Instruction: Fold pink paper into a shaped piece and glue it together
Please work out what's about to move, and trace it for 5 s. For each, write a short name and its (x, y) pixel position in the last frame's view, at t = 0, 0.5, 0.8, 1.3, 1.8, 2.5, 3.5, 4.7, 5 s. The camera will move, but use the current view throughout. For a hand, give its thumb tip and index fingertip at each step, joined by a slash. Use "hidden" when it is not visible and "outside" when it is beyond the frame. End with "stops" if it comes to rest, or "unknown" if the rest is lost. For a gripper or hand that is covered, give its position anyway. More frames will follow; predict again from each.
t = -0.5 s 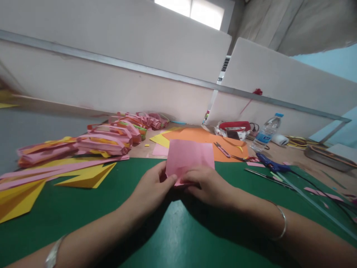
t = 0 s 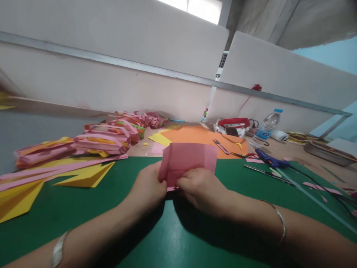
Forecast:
folded pink paper: (187, 165) (186, 162) (187, 161) (184, 164) (184, 164) (180, 168) (182, 168) (182, 172) (182, 172)
left hand: (169, 182)/(177, 180) (172, 167)/(168, 156) (176, 181)/(170, 188) (175, 182)/(168, 184) (175, 187)/(169, 187) (170, 177)/(165, 183) (170, 180)/(164, 174) (177, 181)/(173, 175) (174, 184)/(173, 173)
right hand: (182, 189)/(183, 193) (191, 181)/(188, 185) (189, 183)/(190, 187) (194, 178)/(196, 185) (192, 186)/(195, 188) (195, 176)/(192, 177) (195, 179)/(191, 171) (188, 183)/(189, 173) (188, 184)/(190, 175)

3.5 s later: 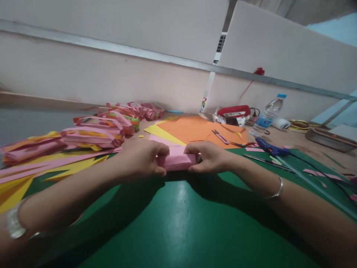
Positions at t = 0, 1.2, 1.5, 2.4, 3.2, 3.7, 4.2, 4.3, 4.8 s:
folded pink paper: (178, 159) (179, 163) (178, 163) (180, 164) (184, 169) (185, 164) stops
left hand: (165, 172)/(159, 166) (173, 172)/(170, 166) (171, 175)/(170, 165) (171, 183)/(166, 191) (171, 196)/(169, 207) (170, 196)/(176, 203) (181, 189)/(179, 197) (172, 191)/(176, 199) (189, 197)/(188, 205)
right hand: (192, 170)/(188, 162) (185, 174)/(186, 165) (185, 175)/(187, 166) (192, 184)/(190, 188) (191, 196)/(196, 202) (191, 198)/(192, 204) (188, 190)/(191, 195) (204, 163)/(203, 162) (209, 191)/(202, 185)

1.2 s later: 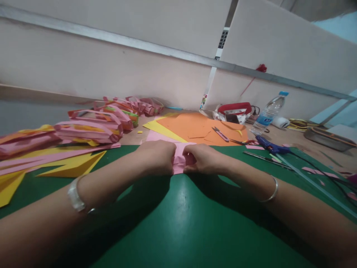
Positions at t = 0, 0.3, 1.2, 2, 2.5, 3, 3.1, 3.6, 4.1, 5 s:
folded pink paper: (179, 159) (178, 159) (180, 160) (184, 165) (185, 160) (183, 159) (181, 163) (183, 162) (180, 164) (178, 159)
left hand: (173, 168)/(169, 162) (170, 171)/(170, 161) (171, 179)/(165, 187) (171, 192)/(169, 203) (170, 192)/(176, 199) (181, 185)/(178, 193) (172, 187)/(176, 195) (189, 193)/(188, 201) (200, 197)/(202, 204) (191, 170)/(186, 157)
right hand: (185, 170)/(186, 161) (185, 171)/(187, 162) (192, 180)/(190, 185) (191, 192)/(197, 198) (192, 195)/(192, 200) (189, 186)/(191, 191) (206, 159)/(204, 157) (210, 188)/(203, 181) (209, 207)/(210, 203) (196, 186)/(200, 172)

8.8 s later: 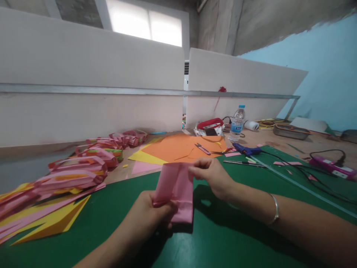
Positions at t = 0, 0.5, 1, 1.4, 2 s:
folded pink paper: (176, 191) (191, 221) (179, 203) (174, 210) (174, 208)
left hand: (180, 203)/(172, 218) (195, 221)/(192, 242) (171, 188)/(169, 185) (165, 195)/(167, 195) (163, 224)/(169, 227)
right hand: (187, 169)/(190, 173) (179, 208)/(176, 175) (194, 185)/(190, 186) (192, 191)/(187, 189) (192, 237)/(198, 242)

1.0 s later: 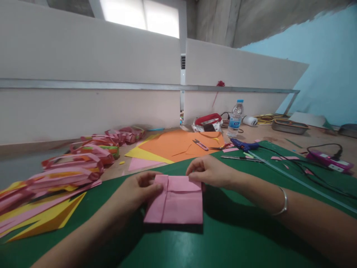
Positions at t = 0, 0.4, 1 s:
folded pink paper: (175, 199) (170, 206) (170, 204)
left hand: (167, 184)/(165, 181) (161, 190)/(164, 190) (159, 220)/(165, 222)
right hand: (190, 180)/(186, 181) (188, 186)/(184, 185) (187, 231)/(194, 236)

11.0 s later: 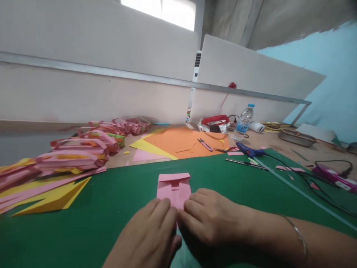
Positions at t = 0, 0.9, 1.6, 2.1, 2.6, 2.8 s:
folded pink paper: (174, 193) (177, 190) (176, 189) (177, 206) (180, 219) (179, 224)
right hand: (188, 222)/(192, 224) (187, 201)/(190, 197) (187, 198)/(188, 194) (197, 200)/(191, 211) (204, 219)/(190, 216) (204, 206)/(190, 216)

